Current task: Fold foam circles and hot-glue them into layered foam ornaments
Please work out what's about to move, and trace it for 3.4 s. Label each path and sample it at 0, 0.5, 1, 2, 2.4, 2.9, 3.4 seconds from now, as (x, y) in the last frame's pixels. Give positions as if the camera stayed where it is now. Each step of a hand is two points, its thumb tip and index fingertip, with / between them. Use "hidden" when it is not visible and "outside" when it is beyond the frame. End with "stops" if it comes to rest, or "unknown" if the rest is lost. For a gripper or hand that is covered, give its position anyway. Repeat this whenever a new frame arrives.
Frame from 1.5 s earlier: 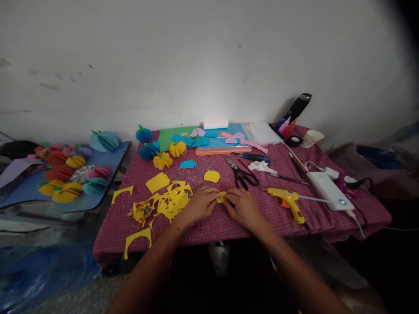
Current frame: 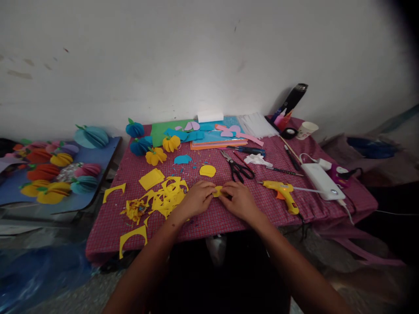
right hand: (222, 195)/(220, 195) (221, 193)/(219, 194) (221, 193)/(219, 195) (225, 203)/(221, 197) stops

